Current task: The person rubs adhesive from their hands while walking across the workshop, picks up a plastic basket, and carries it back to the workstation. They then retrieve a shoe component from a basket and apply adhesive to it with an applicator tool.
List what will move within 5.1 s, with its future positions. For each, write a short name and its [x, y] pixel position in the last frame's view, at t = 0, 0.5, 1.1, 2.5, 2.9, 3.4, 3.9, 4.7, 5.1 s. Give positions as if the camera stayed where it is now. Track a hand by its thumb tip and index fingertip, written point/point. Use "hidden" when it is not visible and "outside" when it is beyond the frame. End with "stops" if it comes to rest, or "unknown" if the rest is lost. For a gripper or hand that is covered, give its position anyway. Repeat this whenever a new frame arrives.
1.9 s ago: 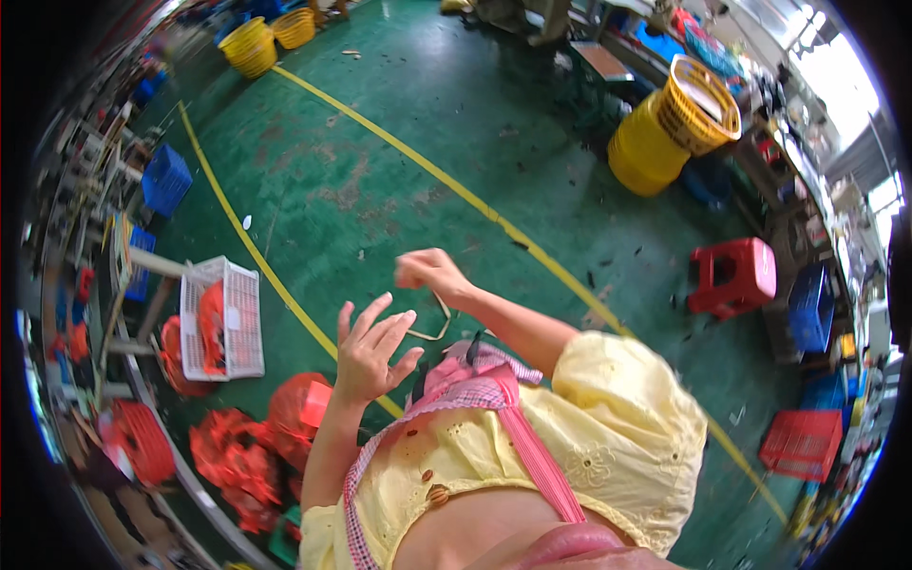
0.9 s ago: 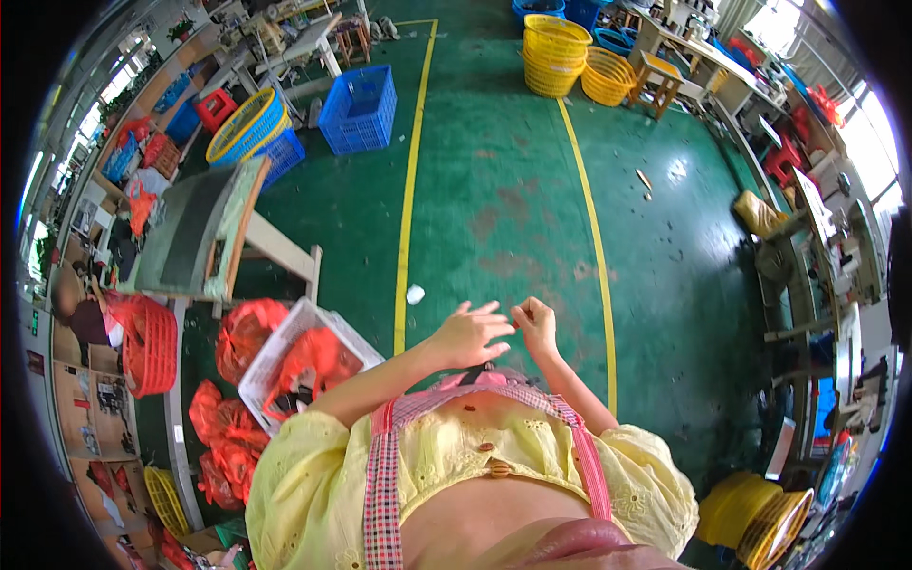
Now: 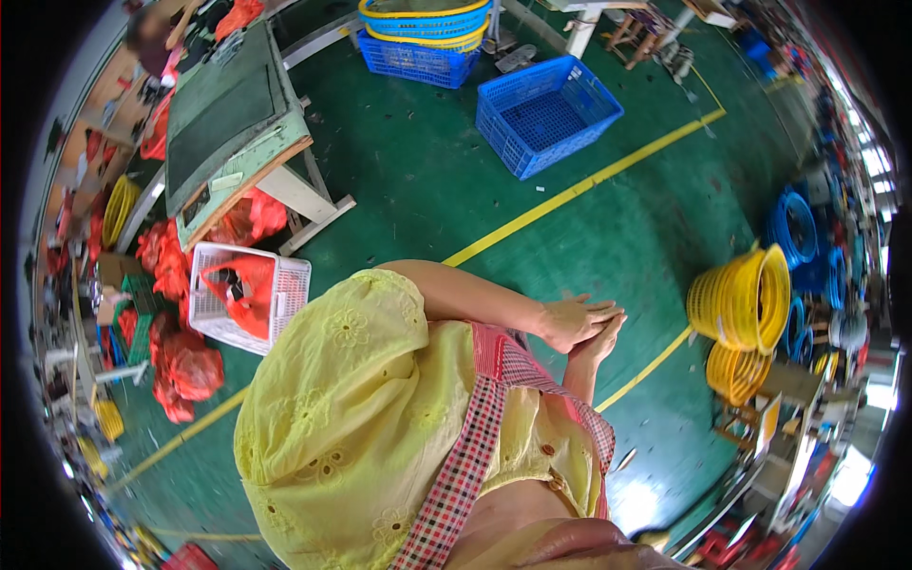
left hand: [579, 344]/[616, 321] [677, 183]/[694, 153] [753, 141]/[764, 135] [812, 122]/[817, 124] [820, 137]/[824, 141] [821, 151]/[826, 156] [828, 168]/[829, 173] [815, 179]/[811, 173] [806, 176]/[803, 178]
right hand: [629, 316]/[611, 302] [685, 171]/[675, 168] [753, 139]/[748, 136] [807, 123]/[806, 121] [813, 140]/[811, 140] [820, 153]/[819, 153] [818, 166]/[816, 166] [811, 164]/[812, 175] [807, 177]/[808, 190]

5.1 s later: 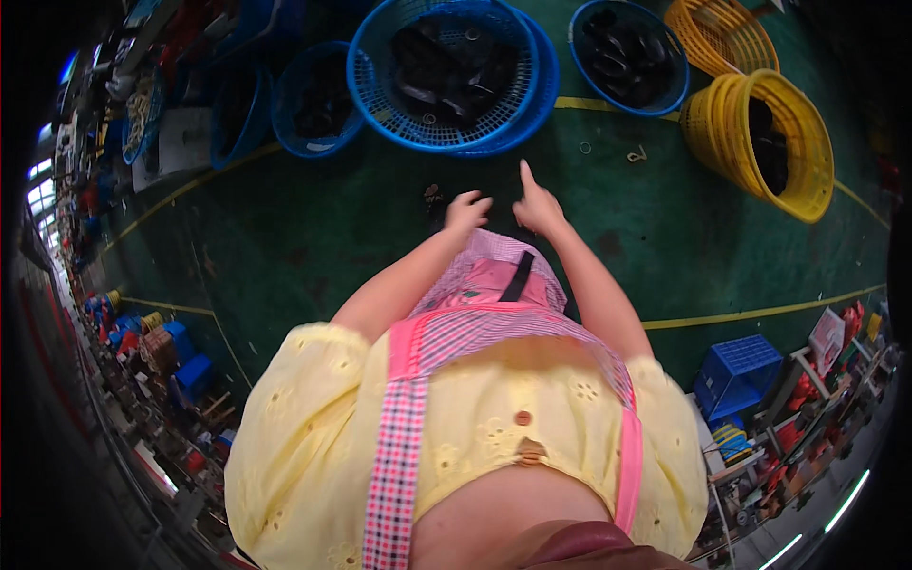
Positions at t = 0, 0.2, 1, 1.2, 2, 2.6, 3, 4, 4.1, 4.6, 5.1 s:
left hand: [487, 198]/[482, 194] [458, 210]/[457, 208] [314, 239]/[308, 220] [274, 246]/[254, 232] [178, 237]/[171, 228] [138, 250]/[133, 243] [124, 253]/[120, 253] [98, 249]/[94, 247] [98, 251]/[93, 249] [92, 240]/[89, 241] [86, 247]/[83, 250]
right hand: [519, 204]/[528, 162] [517, 179]/[514, 155] [317, 249]/[315, 244] [261, 252]/[265, 236] [187, 233]/[192, 245] [143, 244]/[148, 253] [120, 257]/[125, 256] [98, 242]/[101, 244] [95, 251]/[98, 252] [88, 239]/[92, 243] [85, 249]/[86, 249]

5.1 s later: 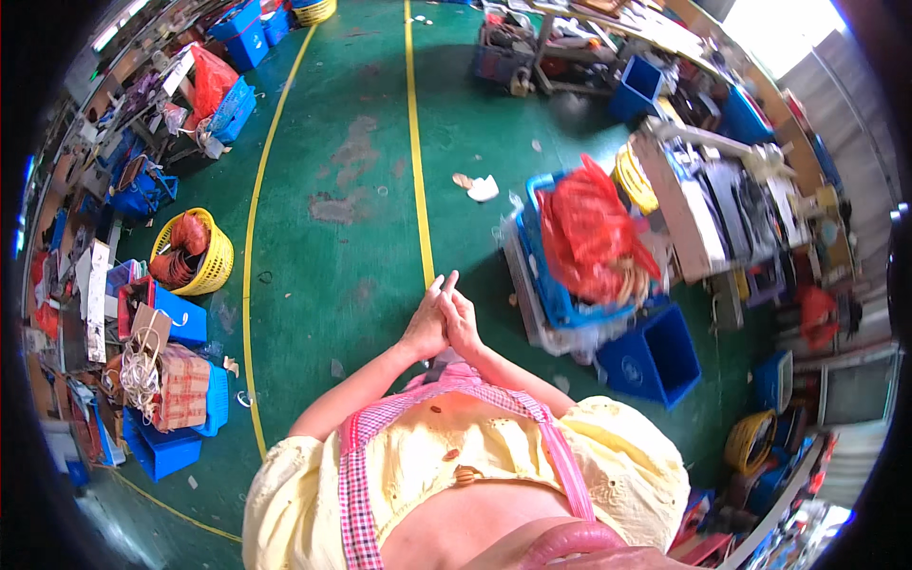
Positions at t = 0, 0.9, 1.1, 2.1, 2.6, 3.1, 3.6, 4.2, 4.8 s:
left hand: [457, 328]/[451, 275] [396, 55]/[392, 34] [385, 21]/[384, 17] outside outside outside outside outside outside
right hand: [450, 296]/[443, 301] [394, 40]/[389, 48] [375, 14]/[371, 21] outside outside outside outside outside outside

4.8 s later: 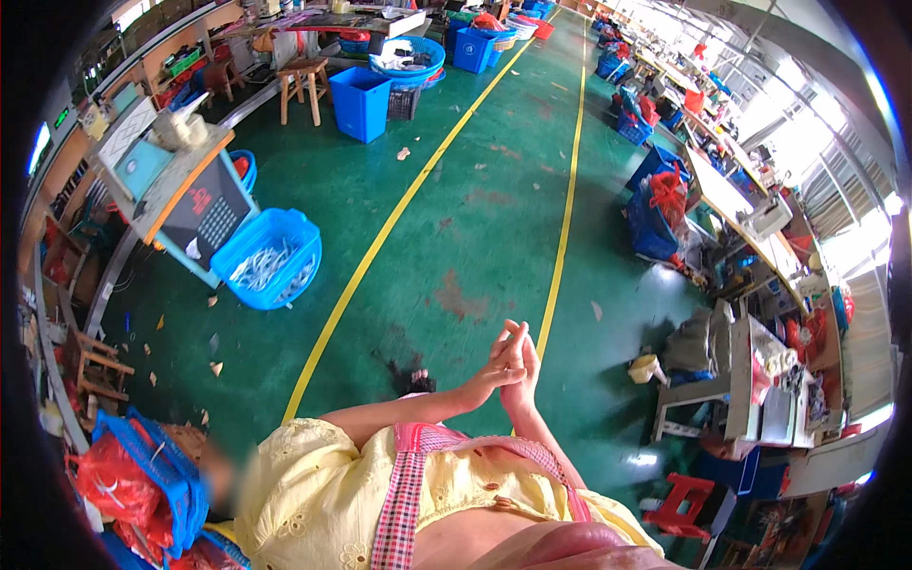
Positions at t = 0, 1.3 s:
left hand: [525, 375]/[522, 332] [567, 61]/[558, 63]
right hand: [525, 334]/[507, 340] [566, 65]/[554, 60]

